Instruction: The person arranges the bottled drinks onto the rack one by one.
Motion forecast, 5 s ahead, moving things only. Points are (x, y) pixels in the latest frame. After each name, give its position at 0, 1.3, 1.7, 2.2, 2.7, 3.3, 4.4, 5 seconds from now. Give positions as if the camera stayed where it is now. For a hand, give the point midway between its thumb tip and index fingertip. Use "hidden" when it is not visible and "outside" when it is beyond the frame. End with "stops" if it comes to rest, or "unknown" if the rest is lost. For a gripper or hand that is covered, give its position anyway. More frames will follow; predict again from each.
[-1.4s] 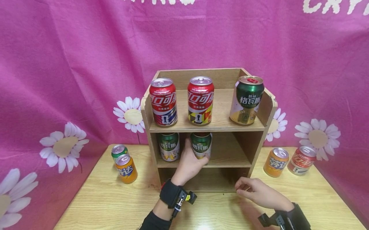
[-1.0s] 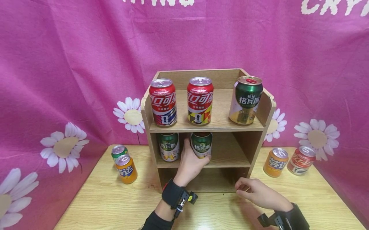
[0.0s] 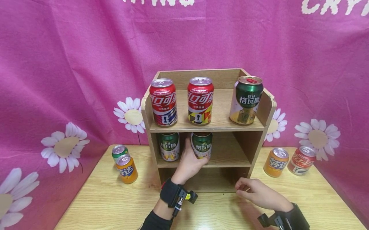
left hand: (202, 143) (203, 142) (200, 144) (192, 160) (177, 173) (153, 166) (139, 157) (150, 166)
right hand: (236, 188) (237, 187) (237, 188) (237, 188) (237, 187) (241, 189) (248, 188) (274, 158)

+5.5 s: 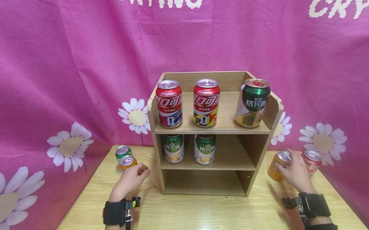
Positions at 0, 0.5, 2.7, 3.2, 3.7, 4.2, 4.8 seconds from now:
orange Fanta can: (279, 166) (280, 166) (283, 174) (274, 175) (247, 164) (240, 158) (238, 151)
right hand: (280, 156) (280, 157) (278, 164) (268, 163) (243, 153) (237, 146) (236, 142)

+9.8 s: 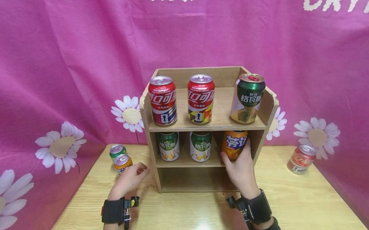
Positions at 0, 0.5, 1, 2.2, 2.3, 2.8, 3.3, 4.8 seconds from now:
red Coca-Cola can: (302, 159) (302, 159) (302, 159) (303, 159) (304, 159) (303, 158) (303, 159) (282, 168)
right hand: (235, 145) (235, 162) (269, 173) (300, 151) (302, 151) (301, 153) (302, 153) (276, 162)

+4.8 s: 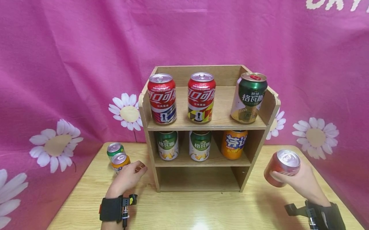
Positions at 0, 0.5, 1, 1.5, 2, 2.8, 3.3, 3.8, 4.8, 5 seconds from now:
red Coca-Cola can: (281, 168) (275, 169) (252, 180) (226, 188) (213, 190) (206, 182) (202, 181) (198, 180) (187, 179) (184, 179)
right hand: (275, 162) (268, 166) (243, 184) (221, 187) (209, 188) (202, 178) (199, 176) (196, 175) (183, 175) (181, 173)

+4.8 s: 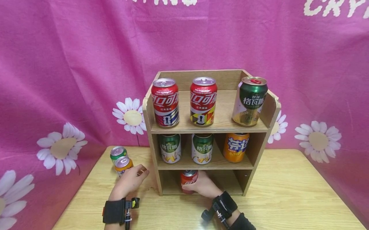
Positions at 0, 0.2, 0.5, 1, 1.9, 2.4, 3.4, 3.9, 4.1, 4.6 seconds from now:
red Coca-Cola can: (189, 181) (187, 181) (184, 180) (180, 180) (178, 180) (177, 179) stops
right hand: (185, 178) (183, 177) (181, 175) (177, 172) (177, 175) (177, 173) stops

